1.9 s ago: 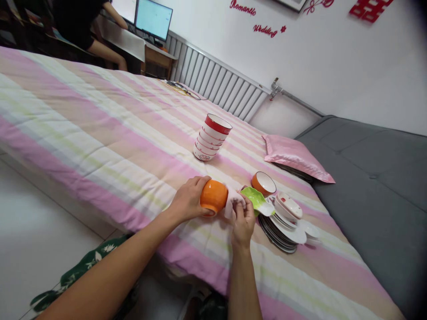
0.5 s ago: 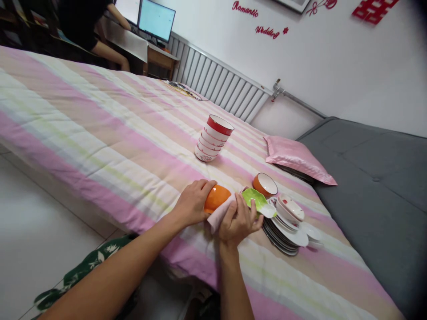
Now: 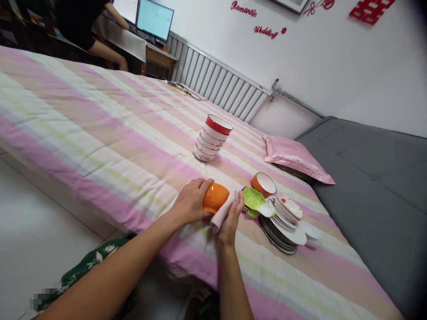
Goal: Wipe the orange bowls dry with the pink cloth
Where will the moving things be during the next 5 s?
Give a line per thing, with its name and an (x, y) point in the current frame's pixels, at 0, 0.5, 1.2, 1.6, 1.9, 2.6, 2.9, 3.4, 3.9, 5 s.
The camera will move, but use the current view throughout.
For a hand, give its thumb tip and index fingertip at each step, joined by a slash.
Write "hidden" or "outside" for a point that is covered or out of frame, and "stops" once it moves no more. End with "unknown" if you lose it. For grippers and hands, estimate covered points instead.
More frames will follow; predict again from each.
pink cloth: (223, 211) (222, 209) (222, 206) (222, 204) (233, 206) (220, 205) (221, 206) (229, 207) stops
left hand: (212, 210)/(214, 183) (211, 209)/(214, 183) (206, 204)/(213, 183) (212, 205)/(222, 185) (216, 219)/(214, 180) (209, 211)/(214, 187) (210, 210)/(215, 193) (213, 217)/(210, 192) (211, 216)/(201, 181) (214, 215)/(207, 179)
right hand: (237, 203)/(240, 192) (232, 202)/(231, 207) (215, 206)/(234, 190) (217, 204)/(227, 188) (236, 200)/(236, 191) (214, 202)/(220, 188) (217, 199)/(221, 189) (237, 199)/(234, 190) stops

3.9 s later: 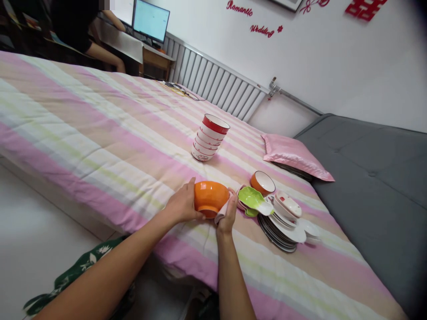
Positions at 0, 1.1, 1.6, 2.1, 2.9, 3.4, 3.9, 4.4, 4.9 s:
orange bowl: (211, 198) (211, 196) (216, 193) (217, 187) (223, 194) (221, 203) (224, 195) (215, 193) (223, 205)
pink cloth: (223, 210) (224, 207) (232, 210) (226, 212) (220, 220) (209, 229) (221, 217) (231, 207) (241, 204)
left hand: (208, 216)/(198, 181) (211, 215)/(203, 179) (221, 207)/(206, 180) (217, 188)/(209, 184) (225, 216)/(211, 176) (212, 219)/(214, 176) (223, 203)/(222, 193) (209, 197)/(206, 184) (215, 219)/(219, 191)
right hand: (234, 200)/(230, 189) (234, 199)/(230, 187) (247, 202)/(241, 188) (242, 203)/(243, 190) (241, 198)/(224, 192) (231, 200)/(215, 197) unknown

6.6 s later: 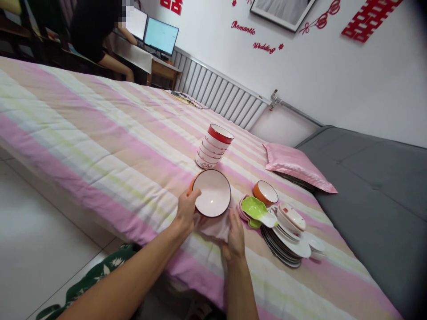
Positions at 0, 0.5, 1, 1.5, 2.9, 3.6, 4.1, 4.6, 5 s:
orange bowl: (211, 194) (203, 189) (207, 189) (197, 179) (233, 166) stops
orange bowl: (266, 194) (266, 194) (266, 194) (266, 194) (266, 194) (266, 194) (267, 187) (267, 177) (252, 174)
pink cloth: (216, 226) (230, 225) (228, 224) (220, 222) (221, 224) (218, 224) (218, 225) (222, 225) (225, 225)
left hand: (202, 193)/(202, 190) (194, 187)/(194, 187) (200, 188)/(200, 185) (192, 182)/(192, 178) (230, 164)/(228, 166) (235, 166)/(230, 169) (265, 182)/(260, 184) (268, 175)/(265, 177) (251, 170)/(250, 170)
right hand: (232, 209)/(233, 203) (239, 215)/(240, 212) (235, 214)/(233, 214) (212, 203)/(217, 213) (218, 210)/(213, 205) (217, 211)/(213, 208) (212, 218)/(208, 208) unknown

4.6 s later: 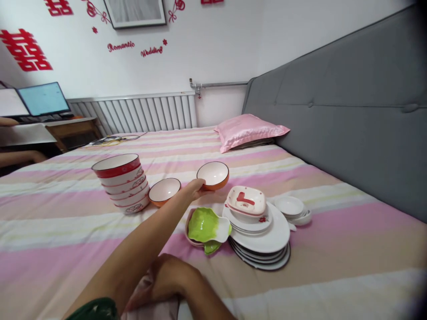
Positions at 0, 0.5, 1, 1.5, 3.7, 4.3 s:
orange bowl: (213, 176) (161, 207) (144, 239) (126, 274) hidden (156, 242)
pink cloth: outside outside (166, 315) (168, 247) (160, 244) (153, 242)
left hand: (208, 177)/(209, 179) (141, 213)/(155, 206) unknown

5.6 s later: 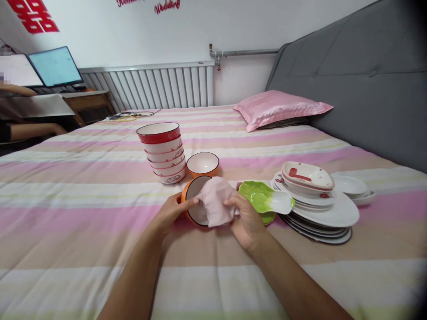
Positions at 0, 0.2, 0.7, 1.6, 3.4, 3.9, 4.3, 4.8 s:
orange bowl: (199, 201) (195, 201) (197, 226) (200, 225) (202, 216) (198, 218) (198, 222) (195, 225)
pink cloth: (218, 200) (235, 187) (201, 198) (207, 214) (195, 220) (227, 212) (203, 194) (204, 210)
left hand: (199, 199)/(200, 196) (182, 186)/(192, 191) (192, 194)/(200, 200) (194, 197)/(200, 204) (192, 194)/(197, 202) (193, 193)/(200, 198) (200, 204)/(203, 191) (204, 218)/(207, 202)
right hand: (225, 200)/(221, 187) (235, 187)/(243, 170) (212, 212)/(194, 202) (204, 227)/(196, 219) (196, 247)/(185, 240) (234, 197)/(220, 186) (215, 209)/(203, 188) (211, 227)/(193, 199)

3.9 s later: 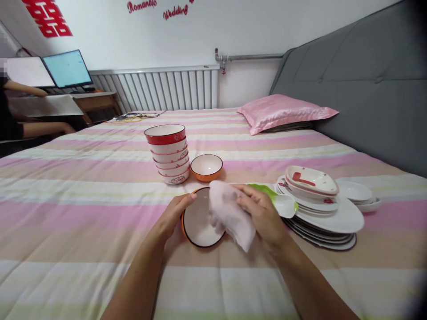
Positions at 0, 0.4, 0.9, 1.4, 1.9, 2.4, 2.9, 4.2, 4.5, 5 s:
orange bowl: (202, 218) (202, 222) (199, 225) (204, 224) (210, 221) (210, 218) (208, 219) (208, 213) (209, 215) (206, 213)
pink cloth: (231, 213) (208, 195) (208, 211) (213, 212) (227, 202) (232, 201) (228, 214) (232, 204) (231, 218) (229, 211)
left hand: (198, 194)/(204, 199) (205, 204)/(207, 192) (208, 218)/(210, 203) (199, 231)/(205, 218) (200, 228)/(214, 197) (200, 231)/(206, 202) (200, 231)/(209, 202) (196, 226)/(204, 200) (200, 230)/(207, 203) (198, 222)/(205, 197)
right hand: (238, 199)/(225, 188) (220, 210)/(209, 189) (215, 227)/(198, 200) (226, 218)/(203, 202) (225, 209)/(215, 194) (226, 207)/(217, 191) (229, 215)/(207, 198) (225, 211)/(217, 191) (227, 215)/(208, 197) (239, 204)/(234, 174)

